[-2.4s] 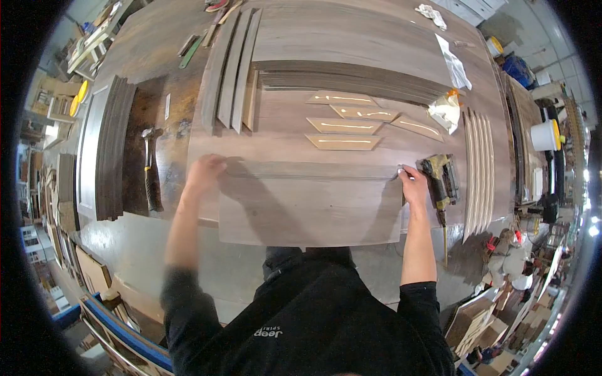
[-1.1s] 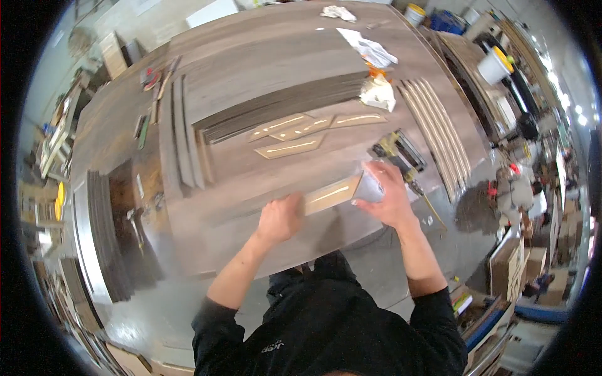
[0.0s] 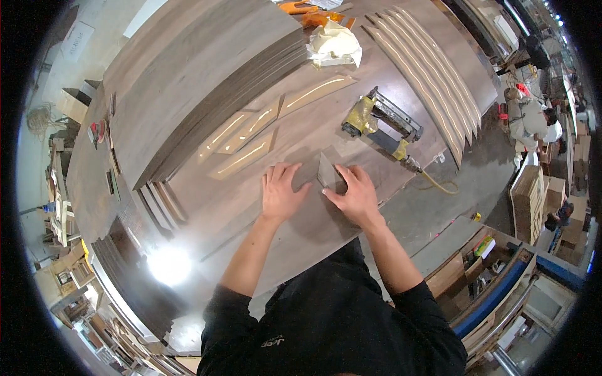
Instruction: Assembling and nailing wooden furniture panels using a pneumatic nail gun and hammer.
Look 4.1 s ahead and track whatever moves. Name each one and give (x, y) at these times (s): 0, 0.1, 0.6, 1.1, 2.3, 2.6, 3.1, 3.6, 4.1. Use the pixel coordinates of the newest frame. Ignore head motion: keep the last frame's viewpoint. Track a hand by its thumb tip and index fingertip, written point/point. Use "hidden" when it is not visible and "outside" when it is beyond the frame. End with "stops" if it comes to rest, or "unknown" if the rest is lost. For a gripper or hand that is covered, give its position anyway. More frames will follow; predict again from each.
short mitred frame piece: (331, 179) (332, 178) (334, 180) (336, 179) (343, 197) stops
long mitred frame strip: (421, 92) (421, 92) (421, 92) (421, 92) (422, 84) (404, 83) (399, 112) (332, 205) (299, 250)
left hand: (307, 185)/(300, 164) (308, 184)/(300, 164) (309, 187)/(303, 165) (309, 183)/(300, 161) (296, 247)/(292, 238) (331, 239)/(327, 228) (420, 134)/(395, 118) (299, 260)/(284, 237) (280, 285)/(275, 269)
right hand: (329, 190)/(338, 166) (325, 184)/(335, 162) (326, 183)/(334, 164) (326, 182)/(334, 160) (443, 150)/(443, 144) (432, 148)/(430, 150) (419, 207)/(411, 199) (407, 204)/(394, 197) (358, 225)/(356, 226)

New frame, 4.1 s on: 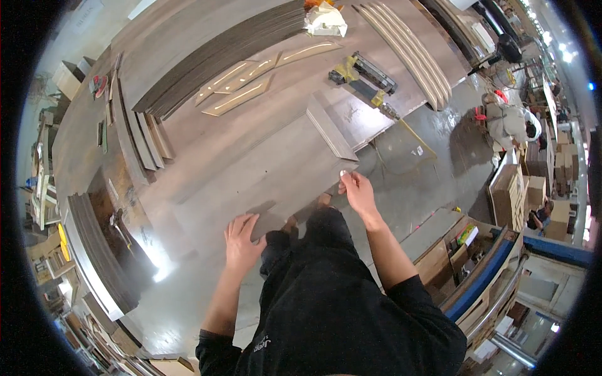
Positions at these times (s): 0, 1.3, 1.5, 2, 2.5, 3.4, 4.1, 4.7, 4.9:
long mitred frame strip: (240, 149) (240, 149) (240, 149) (240, 149) (240, 149) (240, 149) (240, 149) (221, 159) (234, 151)
short mitred frame piece: (329, 130) (329, 130) (329, 130) (329, 130) (329, 130) (329, 130) (329, 130) (313, 138) (330, 124)
short mitred frame piece: (237, 98) (237, 98) (237, 98) (237, 98) (230, 107) (175, 220) (173, 221) (176, 227) (179, 224)
left hand: (262, 237)/(258, 214) (205, 237)/(193, 230) (206, 233)/(195, 228) (208, 244)/(192, 240) (248, 254)/(231, 248) (202, 221)/(187, 220) (210, 220)/(191, 218) (208, 238)/(199, 234) (203, 236)/(197, 234)
right hand: (343, 173)/(340, 178) (355, 166)/(348, 148) (358, 164)/(351, 146) (297, 103)/(294, 85) (260, 113)/(248, 93) (198, 188)/(183, 176) (198, 188)/(184, 179) (306, 127)/(302, 110) (346, 138)/(346, 122)

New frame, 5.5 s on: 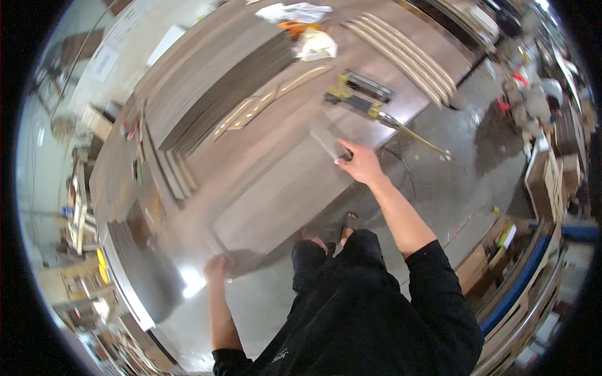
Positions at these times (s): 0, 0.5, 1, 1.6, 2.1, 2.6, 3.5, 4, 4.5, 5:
grey-brown wooden door panel: (273, 197) (289, 200) (289, 200) (289, 200) (289, 200) (289, 200) (289, 200) (289, 200) (289, 200) (274, 206)
long mitred frame strip: (252, 171) (281, 155) (281, 155) (281, 155) (281, 155) (281, 155) (281, 155) (281, 155) (281, 155) (255, 180)
short mitred frame piece: (329, 143) (337, 148) (347, 149) (350, 145) (343, 138) (348, 145) (352, 151) (351, 150) (336, 143) (331, 142)
long mitred frame strip: (293, 224) (309, 212) (309, 212) (309, 212) (309, 212) (309, 212) (309, 212) (309, 212) (309, 212) (295, 231)
short mitred frame piece: (213, 244) (228, 251) (228, 251) (228, 251) (228, 251) (228, 251) (228, 251) (228, 251) (228, 251) (210, 246)
yellow pneumatic nail gun: (358, 95) (358, 95) (358, 95) (358, 95) (357, 93) (409, 190) (369, 204) (379, 211) (386, 128) (370, 92)
left hand: (221, 256)/(218, 254) (338, 165)/(344, 149) (344, 165)/(348, 155) (341, 173)/(348, 155) (352, 183)/(356, 161) (351, 182)/(355, 162) (342, 177)/(349, 158) (345, 179)/(351, 160) (288, 193)/(276, 171) (220, 240)/(207, 239)
right hand: (341, 161)/(341, 144) (346, 183)/(365, 176) (340, 187)/(359, 176) (357, 185)/(372, 173) (344, 101)/(343, 83) (409, 197)/(412, 176) (364, 217)/(365, 191) (368, 223)/(378, 198) (381, 141)/(386, 107) (329, 145)/(328, 122)

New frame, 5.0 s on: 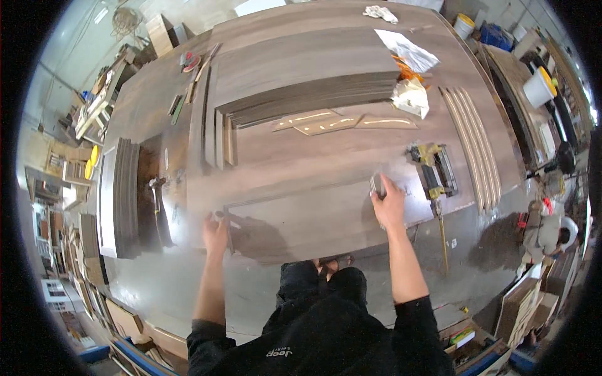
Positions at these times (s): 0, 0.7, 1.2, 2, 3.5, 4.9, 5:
grey-brown wooden door panel: (296, 221) (316, 220) (338, 218) (342, 221) (357, 224) (308, 232) (303, 244)
long mitred frame strip: (292, 189) (332, 190) (348, 194) (350, 196) (360, 200) (336, 208) (335, 230)
short mitred frame piece: (378, 193) (381, 253) (385, 254) (387, 254) (390, 259) (362, 296) (331, 320)
long mitred frame strip: (303, 252) (296, 247) (316, 247) (321, 252) (343, 252) (284, 252) (273, 254)
short mitred frame piece: (220, 230) (259, 171) (322, 181) (331, 188) (372, 197) (256, 173) (270, 171)
yellow pneumatic nail gun: (432, 169) (432, 169) (432, 169) (432, 169) (407, 250) (433, 172) (433, 172)
left hand: (224, 220)/(211, 212) (248, 164)/(235, 149) (378, 223)/(380, 216) (383, 236)/(383, 215) (376, 234)/(382, 215) (324, 301)/(304, 287) (294, 311)/(281, 295)
right hand: (374, 193)/(384, 172) (385, 245)/(399, 233) (375, 246)/(392, 230) (424, 185)/(436, 174) (415, 261)/(399, 236) (368, 242)/(369, 233) (349, 260)/(348, 252)

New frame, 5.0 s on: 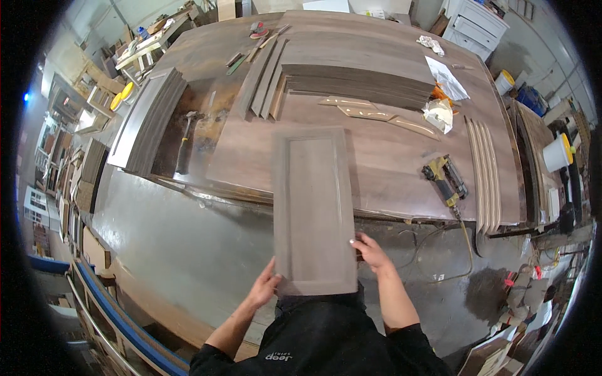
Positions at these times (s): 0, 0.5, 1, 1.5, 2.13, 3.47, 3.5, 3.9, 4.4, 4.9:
grey-brown wooden door panel: (314, 209) (281, 220) (311, 180) (320, 174) (364, 182) stops
long mitred frame strip: (346, 207) (297, 248) (313, 212) (315, 207) (346, 208) stops
short mitred frame piece: (318, 288) (209, 252) (232, 174) (250, 153) (261, 171) stops
long mitred frame strip: (281, 211) (267, 193) (313, 151) (322, 149) (358, 148) stops
short mitred frame piece: (309, 133) (352, 192) (387, 177) (384, 180) (403, 189) (401, 185) stops
yellow pneumatic nail gun: (445, 180) (445, 180) (445, 180) (445, 180) (445, 180) (445, 180) (445, 180) (441, 177) (447, 239) (384, 243)
left hand: (279, 275)/(272, 257) (215, 263)/(206, 253) (237, 194)/(228, 184) (238, 178)/(228, 171) (297, 161)/(302, 145) (385, 208)/(400, 202) (383, 211)/(400, 203) (383, 219)/(398, 208) (386, 218)/(400, 207) (387, 211)/(402, 204)
right hand: (351, 238)/(350, 233) (282, 263)/(287, 260) (383, 186)/(394, 173) (381, 192)/(391, 182) (405, 220)/(420, 223) (400, 228)/(411, 230) (409, 233)/(417, 233) (433, 178)/(438, 164) (437, 235)/(457, 234) (379, 249)/(389, 238)

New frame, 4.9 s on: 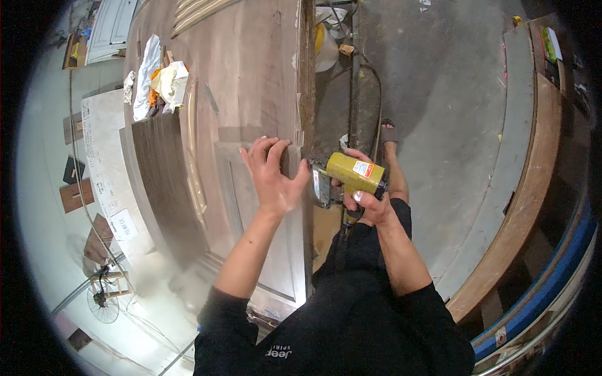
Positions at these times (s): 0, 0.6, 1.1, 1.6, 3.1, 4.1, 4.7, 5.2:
grey-brown wooden door panel: (277, 240) (277, 240) (277, 240) (277, 240) (255, 227) (254, 225) (260, 219) (258, 219)
long mitred frame strip: (299, 230) (299, 230) (299, 230) (299, 230) (276, 262) (277, 260) (281, 256) (279, 254)
short mitred frame piece: (271, 301) (271, 301) (271, 301) (271, 301) (205, 259) (205, 257) (216, 243) (215, 243)
long mitred frame strip: (227, 202) (227, 202) (227, 202) (227, 202) (231, 205) (232, 200) (236, 193) (235, 192)
short mitred frame piece: (256, 153) (255, 155) (253, 150) (260, 148) (327, 184) (333, 187) (333, 196) (335, 198)
yellow pneumatic nail gun: (350, 176) (347, 174) (377, 153) (253, 66) (244, 59) (213, 70) (357, 138) (349, 137)
left hand: (303, 163)/(287, 142) (301, 164)/(285, 144) (306, 160)/(288, 140) (284, 251)/(265, 249) (289, 155)/(281, 149) (313, 153)/(279, 148) (316, 174)/(284, 162) (314, 174)/(283, 164)
right hand: (355, 196)/(347, 149) (352, 196)/(343, 147) (372, 183)/(372, 122) (260, 90)/(223, 60) (318, 172)/(305, 138) (227, 81)/(189, 46) (367, 147)/(342, 131) (357, 136)/(332, 129)

